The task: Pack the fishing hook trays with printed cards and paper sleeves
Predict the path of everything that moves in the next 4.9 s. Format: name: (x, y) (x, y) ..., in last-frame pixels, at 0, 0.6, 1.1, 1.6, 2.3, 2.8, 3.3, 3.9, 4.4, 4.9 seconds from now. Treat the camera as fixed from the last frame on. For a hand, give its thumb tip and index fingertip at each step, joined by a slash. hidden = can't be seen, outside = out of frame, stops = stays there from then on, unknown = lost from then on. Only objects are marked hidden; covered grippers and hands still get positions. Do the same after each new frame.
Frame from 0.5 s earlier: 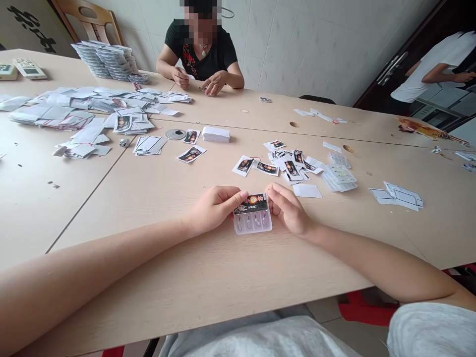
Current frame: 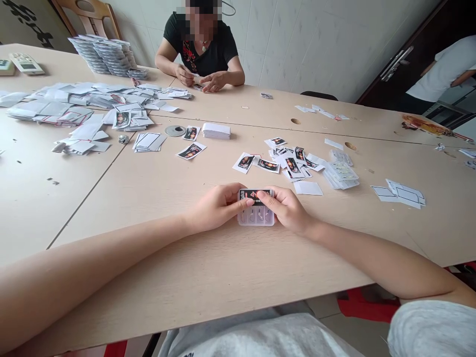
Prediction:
clear hook tray with black label: (256, 208) (257, 211) (257, 209) (254, 194) (226, 100) stops
clear plastic hook tray: (341, 158) (341, 158) (341, 158) (341, 158) (341, 158) (341, 158) (348, 134) (235, 204) stops
left hand: (256, 202)/(248, 205) (254, 204)/(253, 201) (249, 189)/(243, 207) (248, 187)/(250, 193) (246, 192)/(248, 182) (248, 191)/(250, 192) (246, 192)/(248, 188) (232, 192)/(236, 183) (231, 193)/(236, 185) (230, 195)/(237, 186)
right hand: (259, 194)/(257, 204) (257, 207)/(262, 209) (267, 185)/(266, 209) (259, 192)/(250, 190) (276, 127)/(275, 129) (347, 152)/(350, 151) (334, 135)/(340, 130) (269, 207)/(253, 212) (264, 205)/(256, 208) (276, 171)/(278, 164)

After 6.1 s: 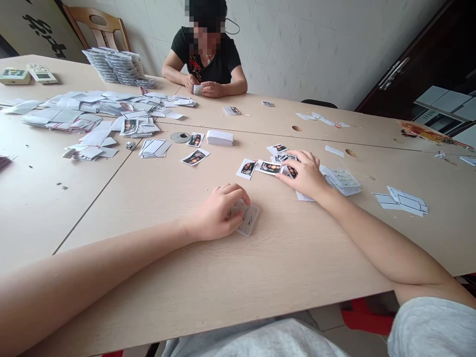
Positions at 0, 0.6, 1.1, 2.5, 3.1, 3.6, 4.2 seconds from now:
black printed label sticker: (270, 169) (268, 163) (233, 181) (238, 185) (231, 181) (229, 179) (227, 176)
white sticker backing paper: hidden hidden hidden (249, 187) (253, 181) (257, 180) (257, 178)
left hand: (237, 214)/(248, 208) (248, 218)/(252, 215) (248, 197)/(241, 197) (239, 185)/(233, 191) (229, 176)/(221, 179) (225, 173)/(219, 176) (222, 170)/(217, 172)
right hand: (279, 175)/(282, 168) (280, 170)/(280, 161) (251, 193)/(251, 188) (251, 188)/(255, 195) (260, 180)/(270, 187) (266, 178)/(276, 182) (267, 175)/(276, 180)

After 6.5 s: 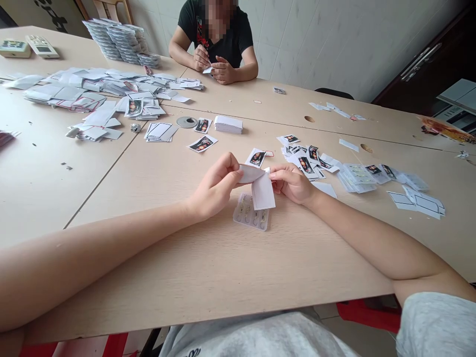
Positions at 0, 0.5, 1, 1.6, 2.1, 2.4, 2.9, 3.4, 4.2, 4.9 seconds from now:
black printed label sticker: (251, 174) (260, 190) (265, 173) (266, 175) (252, 188) (251, 195) (252, 195) (246, 192) stops
white sticker backing paper: (263, 191) (265, 205) (272, 161) (265, 166) (260, 186) (261, 195) (263, 193) (264, 189) (262, 187) (261, 184)
left hand: (244, 171)/(234, 176) (247, 203)/(254, 204) (256, 188)/(243, 178) (259, 190)/(268, 183) (259, 188)/(248, 185) (258, 194)/(251, 193) (257, 196)/(250, 197) (257, 196)/(249, 192) (256, 193)/(248, 192) (250, 196)/(245, 194)
right hand: (269, 177)/(267, 184) (268, 179)/(271, 191) (279, 164)/(277, 180) (273, 170)/(268, 178) (263, 194)/(261, 193) (261, 190)/(264, 199) (264, 187)/(265, 198) (261, 190)/(261, 199) (263, 186)/(264, 201) (264, 181)/(264, 197)

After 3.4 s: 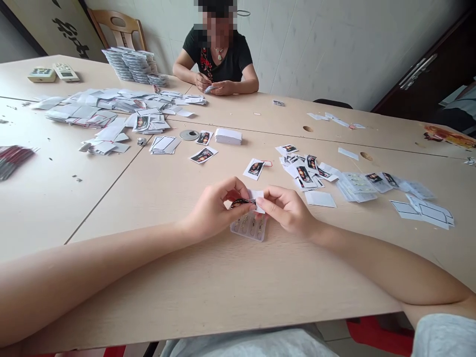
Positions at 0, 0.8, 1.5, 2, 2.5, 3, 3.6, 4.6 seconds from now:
black printed label sticker: (243, 202) (242, 202) (242, 203) (238, 201) (240, 201) (236, 203) (236, 201) (238, 188)
white sticker backing paper: (259, 200) (257, 198) (256, 195) (252, 192) (251, 190) (250, 190) (251, 182) (192, 149)
left hand: (254, 206)/(247, 202) (253, 203)/(246, 202) (248, 206)/(243, 205) (244, 206)/(239, 204) (251, 202)/(241, 200) (248, 203)/(240, 202) (248, 203)/(240, 200) (245, 194)/(236, 175)
right hand: (257, 201)/(258, 210) (260, 197)/(262, 211) (261, 192)/(262, 207) (258, 195)/(253, 206) (256, 198)/(259, 210) (255, 196)/(256, 209) (261, 184)/(260, 197) (266, 198)/(267, 202)

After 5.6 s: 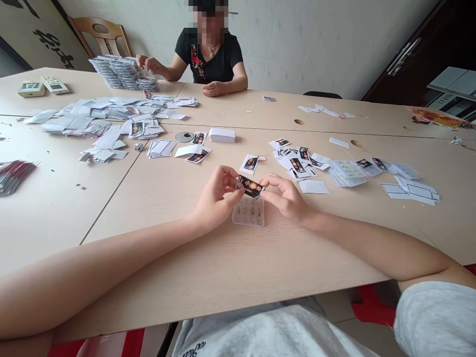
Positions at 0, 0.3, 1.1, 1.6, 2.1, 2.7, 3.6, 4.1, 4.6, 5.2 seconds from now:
clear plastic hook tray: (248, 211) (248, 211) (248, 211) (248, 211) (248, 207) (247, 193) (251, 198) stops
black printed label sticker: (250, 186) (250, 188) (253, 189) (263, 177) (266, 177) (254, 182) (251, 186) stops
left hand: (246, 189)/(239, 181) (247, 191)/(241, 185) (246, 192)/(244, 189) (241, 186)/(237, 181) (244, 220)/(247, 192) (249, 205)/(244, 174) (243, 183)/(236, 189) (247, 184)/(238, 190) stops
right hand: (261, 192)/(262, 196) (256, 192)/(264, 195) (257, 187)/(265, 195) (261, 181)/(264, 189) (262, 181)/(264, 186) (255, 187)/(258, 193) (260, 186)/(270, 198) (260, 186)/(264, 197) (260, 184)/(272, 197) (261, 186)/(274, 198)

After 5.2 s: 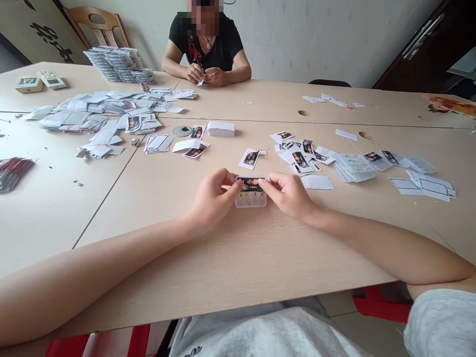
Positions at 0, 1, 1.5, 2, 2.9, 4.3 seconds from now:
right hand: (259, 183)/(273, 195) (259, 185)/(275, 196) (259, 185)/(276, 196) (259, 186)/(276, 197) (254, 180)/(278, 191) (255, 172)/(252, 194)

